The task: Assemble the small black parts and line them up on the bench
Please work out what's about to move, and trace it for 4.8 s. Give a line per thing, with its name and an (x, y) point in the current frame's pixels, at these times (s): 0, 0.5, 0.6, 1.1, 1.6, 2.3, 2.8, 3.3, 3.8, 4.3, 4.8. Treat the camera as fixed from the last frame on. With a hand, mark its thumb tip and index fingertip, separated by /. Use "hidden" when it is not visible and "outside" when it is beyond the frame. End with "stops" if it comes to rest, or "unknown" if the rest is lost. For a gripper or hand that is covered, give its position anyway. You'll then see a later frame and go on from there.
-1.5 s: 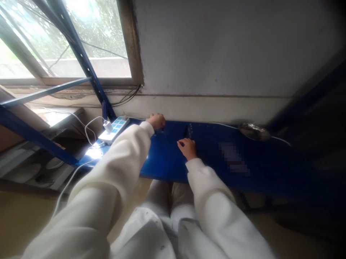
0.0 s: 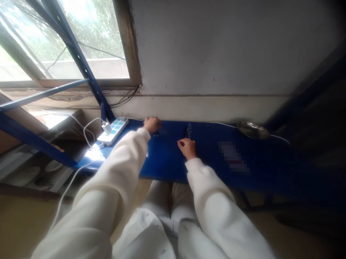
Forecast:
small black USB drive: hidden hidden hidden hidden (190, 137) (182, 138) (181, 139) (181, 140) (181, 141) (181, 142) hidden
small black cap: hidden (185, 135) (185, 135) (179, 135) (174, 138) (174, 138) (175, 137) (177, 138) hidden hidden hidden
left hand: (161, 127)/(162, 124) (182, 140)/(186, 130) (182, 139)/(185, 131) (178, 137)/(179, 136) (174, 139)/(173, 139) (173, 139)/(173, 139) (174, 139)/(174, 136) (177, 141)/(179, 138) (178, 141)/(178, 140) (179, 141)/(180, 142) (163, 128)/(163, 128)
right hand: (180, 142)/(179, 144) (190, 140)/(190, 140) (190, 140)/(190, 140) (189, 139)/(190, 139) (189, 137)/(190, 138) (182, 140)/(183, 142) (181, 141)/(181, 143) (180, 140)/(181, 142) (180, 141)/(180, 142) (181, 142)/(181, 144) (179, 141)/(179, 141)

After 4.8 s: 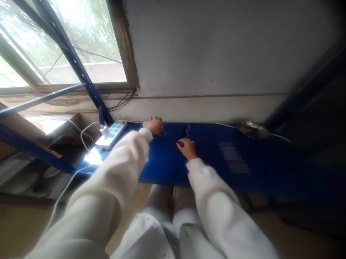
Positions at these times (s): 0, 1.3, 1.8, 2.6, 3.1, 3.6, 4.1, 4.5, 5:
small black USB drive: hidden hidden hidden (188, 132) (188, 132) (188, 134) (179, 140) (177, 142) (176, 144)
small black cap: hidden hidden hidden (184, 132) (180, 135) (168, 140) (170, 142) stops
left hand: (161, 130)/(162, 130) (157, 132)/(158, 132) (160, 129)/(158, 129) (181, 139)/(185, 131) (179, 137)/(179, 136) (168, 141)/(166, 142) (170, 142)/(169, 143) (169, 141)/(167, 141) (173, 143)/(172, 142)
right hand: (178, 143)/(179, 143) (179, 143)/(179, 144) (179, 142)/(179, 144) (188, 141)/(186, 142) (188, 141)/(188, 139) (187, 135)/(189, 136) (182, 143)/(181, 145) (179, 144)/(179, 146) (178, 144)/(178, 146)

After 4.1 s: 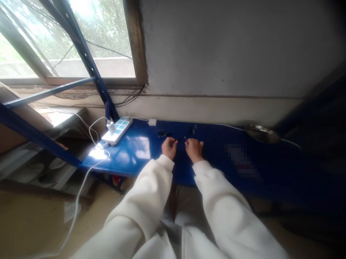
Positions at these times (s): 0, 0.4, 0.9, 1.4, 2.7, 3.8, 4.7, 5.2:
small black USB drive: (186, 140) (183, 141) (182, 143) (181, 141) (172, 133) stops
small black USB drive: (194, 132) (194, 132) (194, 132) (194, 132) hidden (193, 132) (187, 140) (186, 140)
small black cap: hidden hidden hidden hidden hidden (189, 137) (180, 139) (180, 139)
left hand: (177, 141)/(175, 142) (175, 140)/(174, 140) (179, 142)/(179, 141) (178, 140)/(177, 139) (175, 140)/(175, 142) (188, 139)/(190, 138) (181, 141)/(181, 140) (180, 140)/(179, 138)
right hand: (187, 143)/(187, 144) (185, 144)/(184, 146) (184, 144)/(184, 146) (182, 143)/(182, 143) (184, 141)/(185, 138) (193, 134)/(194, 134) (188, 142)/(188, 144) (189, 142)/(188, 144)

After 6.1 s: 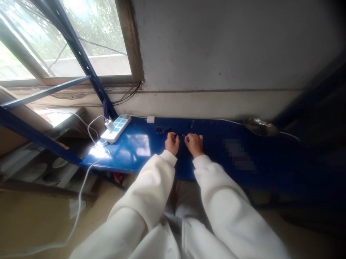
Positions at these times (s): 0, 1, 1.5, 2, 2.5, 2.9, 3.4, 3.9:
small black USB drive: (183, 136) (184, 138) (184, 140) (183, 139) (181, 139) (178, 137) (173, 130) (174, 130)
left hand: (178, 137)/(176, 136) (180, 137)/(181, 136) (183, 138)/(183, 138) (183, 138)/(182, 138) (180, 137)/(180, 138) (178, 137)/(176, 137) (166, 133)/(168, 135) (167, 133)/(169, 136)
right hand: (187, 138)/(187, 140) (185, 138)/(185, 141) (183, 139)/(184, 141) (183, 139)/(184, 141) (183, 139)/(183, 141) (178, 137)/(179, 140) (173, 133)/(174, 133) (177, 136)/(178, 133)

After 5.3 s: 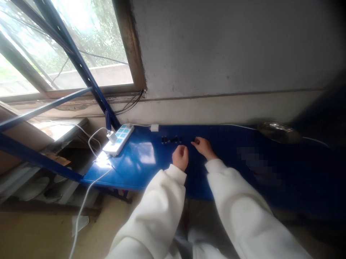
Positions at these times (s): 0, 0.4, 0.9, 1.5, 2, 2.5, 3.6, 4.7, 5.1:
small black USB drive: (194, 141) (192, 147) (193, 147) (192, 148) (193, 148) (194, 150) (194, 150) (187, 139) (187, 138)
left hand: (185, 148)/(187, 148) (187, 152)/(192, 144) (185, 149)/(185, 150) (188, 149)/(187, 148) (187, 149)/(186, 147) (189, 151)/(190, 148) (191, 151)/(192, 149) (174, 146)/(175, 147) (175, 146)/(178, 150)
right hand: (192, 142)/(194, 142) (190, 150)/(191, 151) (190, 150)/(190, 149) (194, 148)/(192, 147) (194, 148)/(192, 147) (194, 148)/(191, 147) (195, 149)/(193, 146) (185, 143)/(186, 141) (198, 145)/(198, 144)

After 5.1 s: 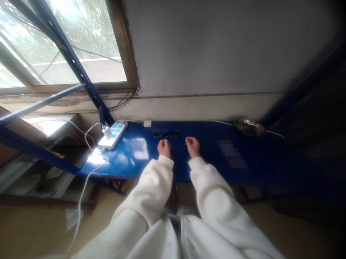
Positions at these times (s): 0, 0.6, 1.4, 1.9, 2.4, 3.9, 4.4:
small black USB drive: (177, 133) (177, 133) (177, 133) (177, 133) (176, 133) (176, 143) (182, 138)
right hand: (186, 139)/(186, 138) (186, 140)/(186, 141) (185, 140)/(185, 142) (183, 140)/(182, 140) (176, 137)/(177, 136) (177, 140)/(177, 145) (186, 137)/(184, 143)

